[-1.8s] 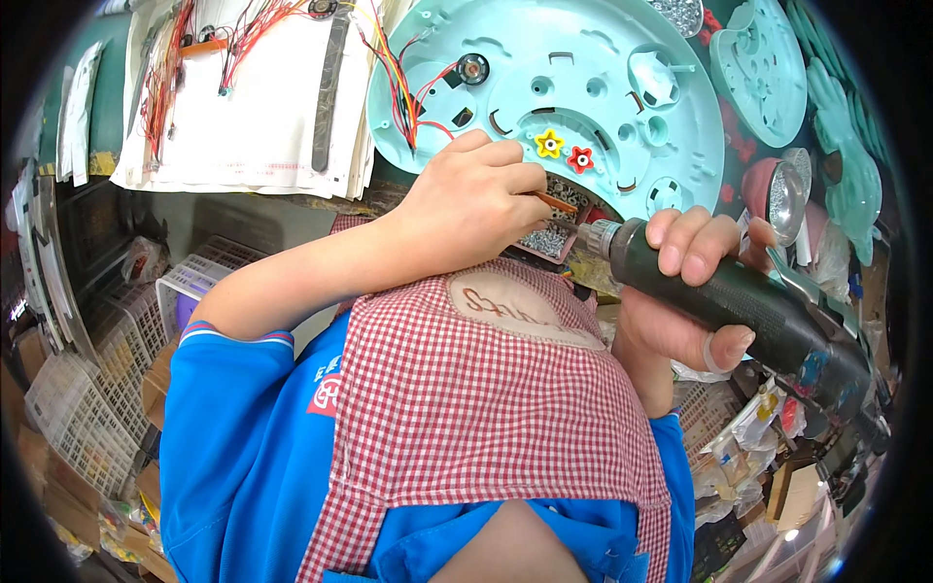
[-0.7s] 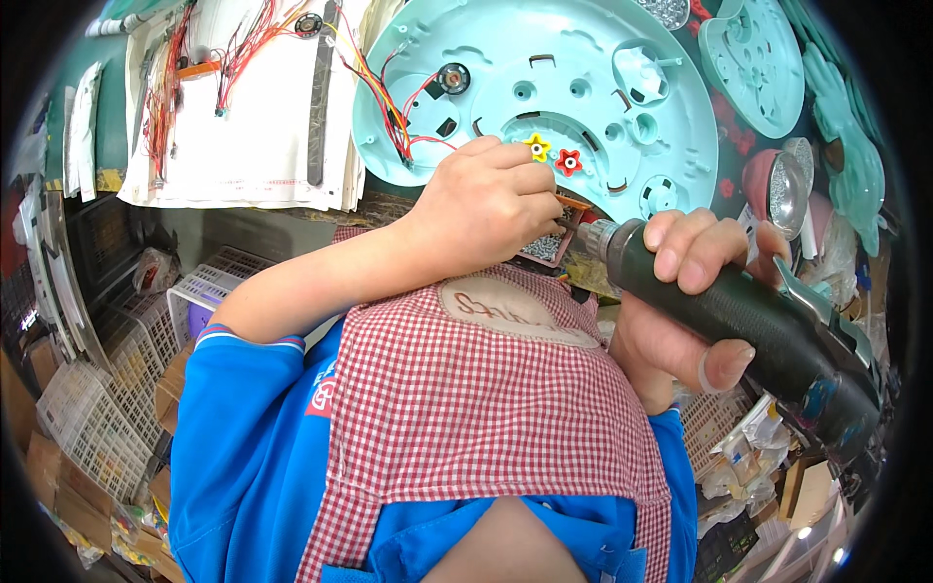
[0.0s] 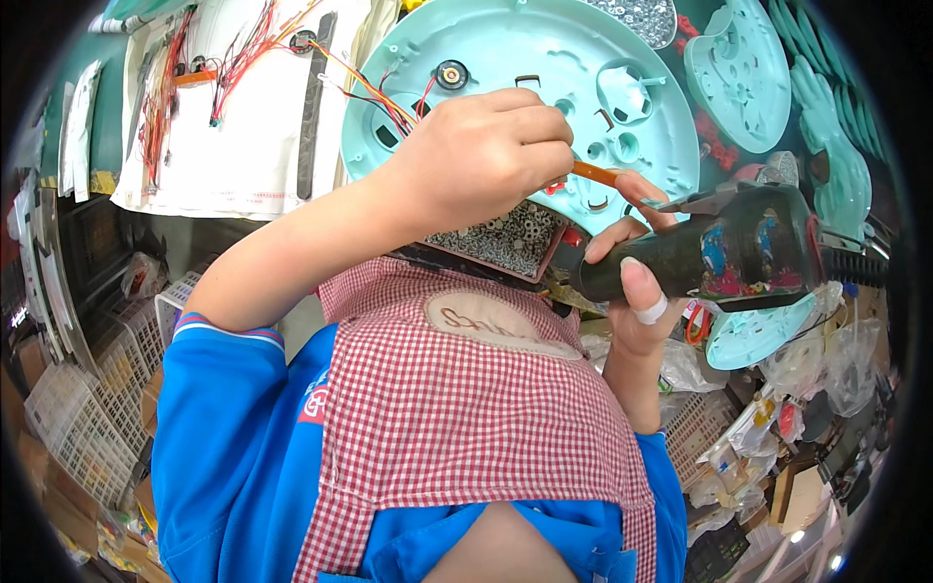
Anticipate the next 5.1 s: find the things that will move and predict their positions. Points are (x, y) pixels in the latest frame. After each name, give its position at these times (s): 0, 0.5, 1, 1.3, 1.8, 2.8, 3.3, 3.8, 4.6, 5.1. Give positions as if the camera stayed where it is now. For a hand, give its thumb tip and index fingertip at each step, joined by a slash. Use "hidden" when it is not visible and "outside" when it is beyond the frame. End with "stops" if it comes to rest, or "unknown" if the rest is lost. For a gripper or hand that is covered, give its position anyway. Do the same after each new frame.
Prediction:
black electric screwdriver: (707, 255) (759, 285) (716, 253) (734, 247) (714, 259) (731, 255) (744, 264) (740, 247) (786, 286) (804, 105)
orange circuit board with wires and speaker: (583, 169) (547, 180) (549, 179) (550, 181) (546, 180) (546, 180) (546, 180) (533, 175) (542, 181) (540, 194)
left hand: (544, 171)/(551, 162) (523, 173)/(524, 167) (526, 172)/(522, 166) (523, 183)/(523, 173) (494, 246)/(492, 235) (513, 182)/(532, 166) (506, 168)/(522, 139) (467, 103)/(470, 88) (615, 151)/(616, 141) (612, 172)/(624, 147)
right hand: (622, 263)/(644, 173) (760, 325)/(749, 167) (666, 245)/(689, 126) (717, 282)/(730, 128) (715, 335)/(735, 128) (761, 365)/(778, 151) (765, 357)/(789, 171) (695, 241)/(696, 128) (786, 296)/(803, 210) (781, 71)/(785, 41)

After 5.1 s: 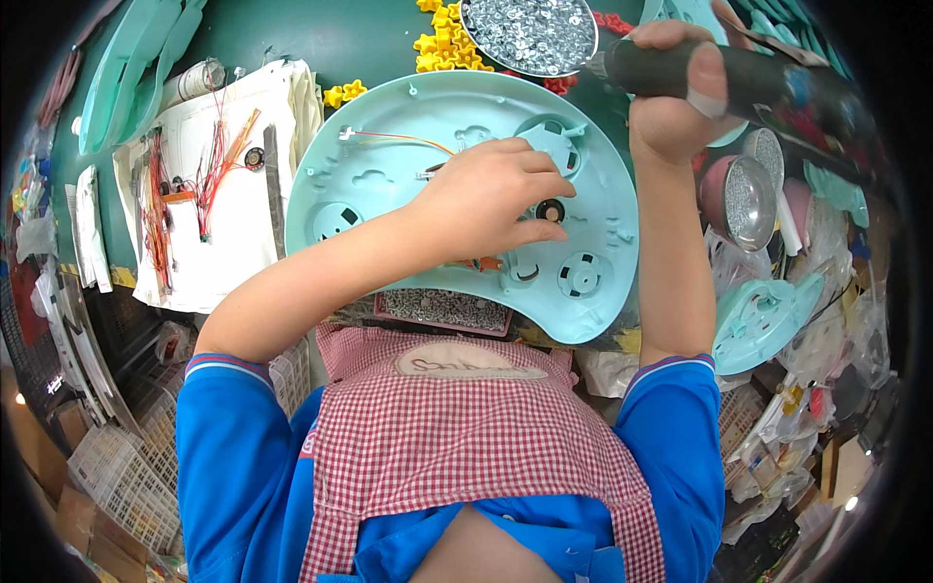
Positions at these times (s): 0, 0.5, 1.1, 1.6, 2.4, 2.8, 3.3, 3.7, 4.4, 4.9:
black electric screwdriver: (751, 85) (745, 57) (746, 316) (736, 324) (727, 321) (723, 306) (719, 333) (695, 337) (697, 295) (766, 345)
left hand: (552, 220)/(561, 191) (550, 53)/(550, 35) (546, 217)/(557, 201) (537, 215)/(548, 201) (536, 235)/(543, 219) (544, 236)/(546, 218) (532, 244)/(529, 221) (522, 236)/(520, 219) (488, 208)/(489, 194) (474, 206)/(497, 192)
right hand: (708, 55)/(714, 8) (733, 43)/outside (754, 391)/(791, 215) (742, 389)/(784, 240) (691, 318)/(733, 196) (692, 319)/(718, 192) (728, 425)/(772, 227) (696, 461)/(727, 238) (671, 334)/(695, 164) (793, 368)/(807, 267)

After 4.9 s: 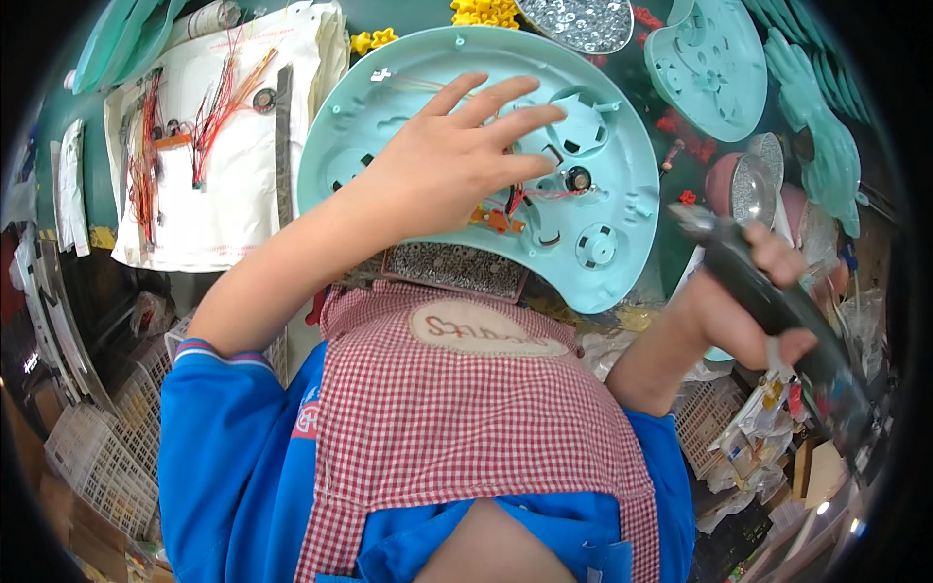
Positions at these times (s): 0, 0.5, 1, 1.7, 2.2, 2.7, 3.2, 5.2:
black electric screwdriver: (780, 313) (766, 238) stops
teal plastic toy shell: (707, 66) (707, 66) (707, 66) (707, 66) (707, 66) (707, 66) (707, 66) (704, 43)
left hand: (503, 163)/(528, 152) (472, 182)/(488, 165) (538, 154)/(526, 167) (458, 231)/(434, 164) (458, 236)/(433, 169) (476, 243)/(464, 158) (498, 245)/(498, 154) (101, 39)/(96, 41)
right hand: (800, 338)/(812, 250) (623, 238)/(646, 212) (562, 142)/(530, 123) (503, 156)/(480, 146) (490, 158)/(472, 151) (536, 152)/(520, 138) (546, 180)/(532, 163) (705, 125)/(693, 114)

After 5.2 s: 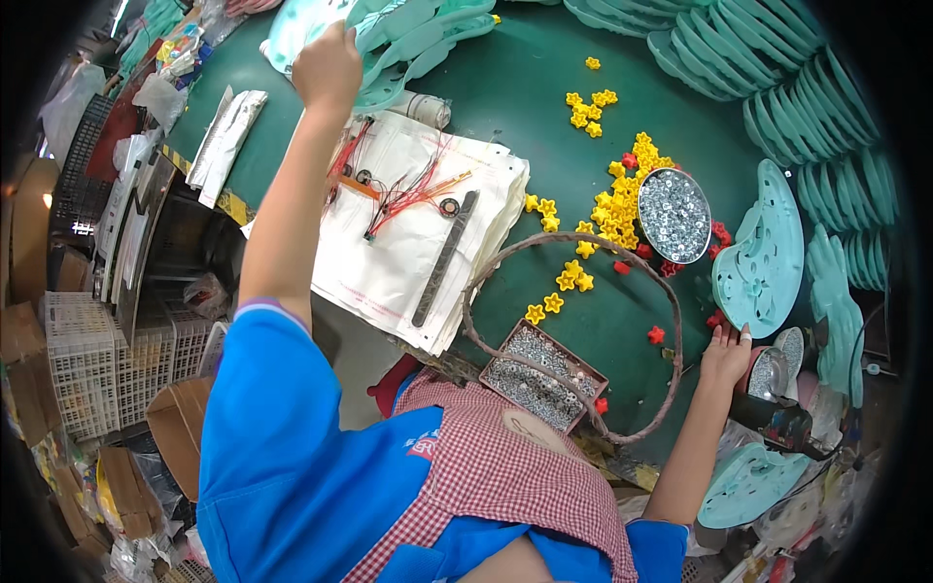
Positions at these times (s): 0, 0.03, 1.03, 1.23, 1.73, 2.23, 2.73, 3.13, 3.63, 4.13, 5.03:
teal plastic toy shell: (760, 258) (758, 256) (594, 328) (580, 328) (588, 318) stops
yellow star button: hidden hidden hidden hidden (600, 350) (559, 367) (576, 356) stops
red star button: hidden hidden hidden (626, 162) (614, 364) (587, 362) (586, 372) stops
left hand: (356, 49)/(349, 45) (347, 36)/(338, 36) (620, 166)/(634, 158) (612, 163)/(626, 157) (594, 361)/(618, 353) (550, 355)/(557, 354) (558, 370)/(567, 360) (539, 393)/(536, 392) (550, 383)/(562, 387) (573, 341)/(576, 335) (571, 368)/(576, 356)
right hand: (747, 327)/(740, 318) (747, 323)/(740, 313) (699, 391)/(705, 367) (686, 386)/(694, 365) (625, 346)/(613, 336) (602, 371)/(597, 360) (596, 376)/(594, 364) (600, 363)/(607, 353) (558, 416)/(564, 409) (609, 363)/(612, 355) (603, 373)/(607, 366)

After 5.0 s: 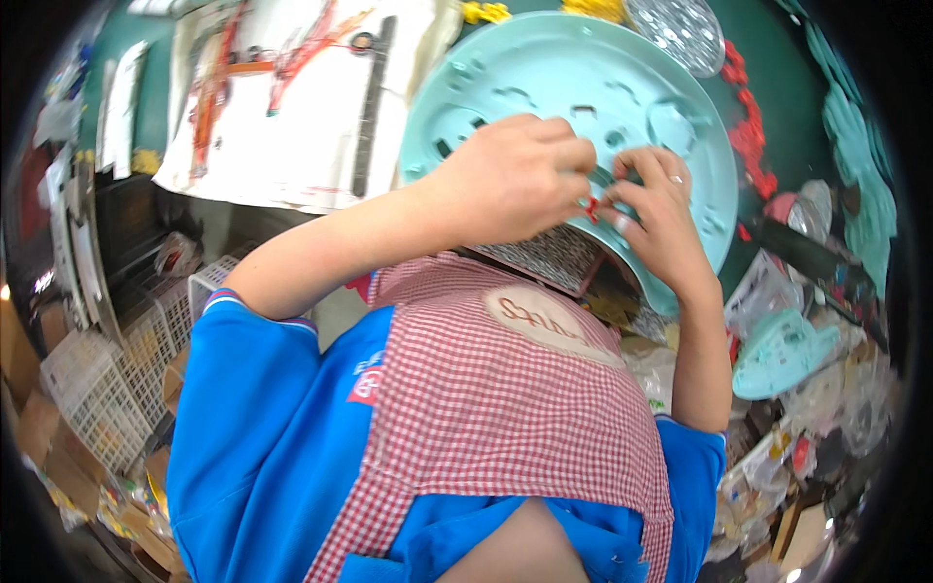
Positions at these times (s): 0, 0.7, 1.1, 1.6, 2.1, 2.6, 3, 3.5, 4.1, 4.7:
orange circuit board with wires and speaker: (287, 66) (287, 66) (284, 71) (286, 77) (192, 44) (320, 77) (297, 17) (605, 36) (640, 70) (681, 83)
orange circuit board with wires and speaker: hidden hidden hidden hidden (265, 26) (353, 48) (320, 11) outside outside outside
left hand: (568, 210)/(572, 193) (250, 68)/(258, 53) (250, 72)/(248, 67) (256, 79)/(249, 73) (117, 52)/(115, 28) (242, 94)/(257, 81) (298, 15)/(300, 13) outside outside outside
right hand: (611, 213)/(614, 203) (618, 215)/(622, 203) (613, 213)/(615, 202) (624, 210)/(628, 200) (801, 286)/(805, 236) (804, 316)/(810, 255) (804, 305)/(808, 252) (582, 71)/(607, 9) (619, 14)/(635, 7) (821, 143)/(784, 99)

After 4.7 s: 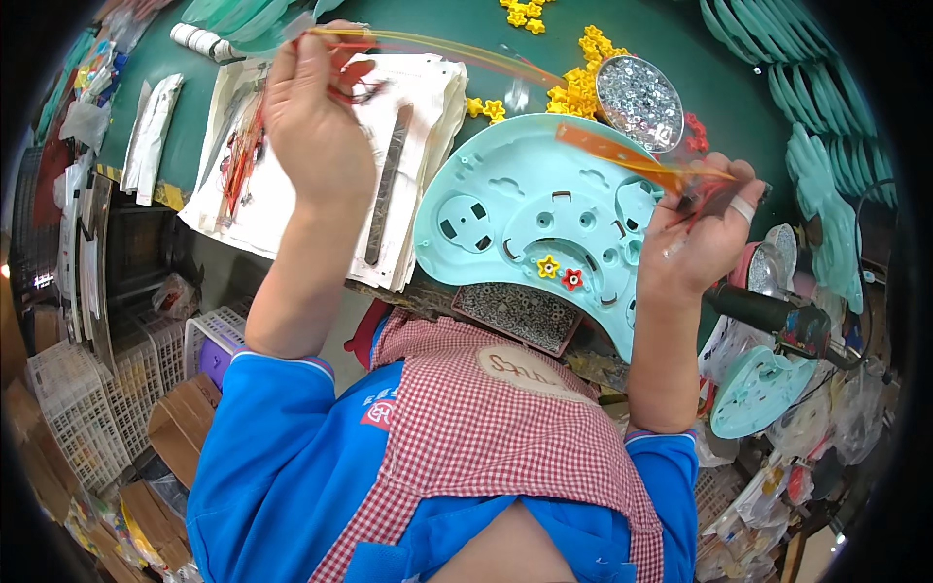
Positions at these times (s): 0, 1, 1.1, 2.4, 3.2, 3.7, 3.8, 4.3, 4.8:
black electric screwdriver: (770, 316) (770, 316) (770, 316) (643, 378) (706, 366) (721, 319) (715, 315) (724, 323) (722, 343)
orange circuit board with wires and speaker: (641, 163) (598, 183) (599, 181) (574, 253) (591, 246) (590, 235) (589, 241) (603, 246) (580, 278)
orange circuit board with wires and speaker: (347, 66) (281, 158) stops
left hand: (308, 33)/(338, 22) (491, 152)/(494, 132) (569, 199)/(575, 182) (559, 248)/(568, 234) (571, 274)/(572, 262) (566, 260)/(564, 246) (565, 262)/(564, 246) (572, 265)/(577, 253) (573, 281)/(575, 272)
right hand: (760, 189)/(724, 161) (715, 143)/(680, 137) (705, 140)/(666, 133) (595, 376)/(653, 291) (709, 415)/(758, 303) (705, 333)/(743, 234) (708, 355)/(741, 238) (729, 385)/(755, 254) (711, 365)/(749, 269)

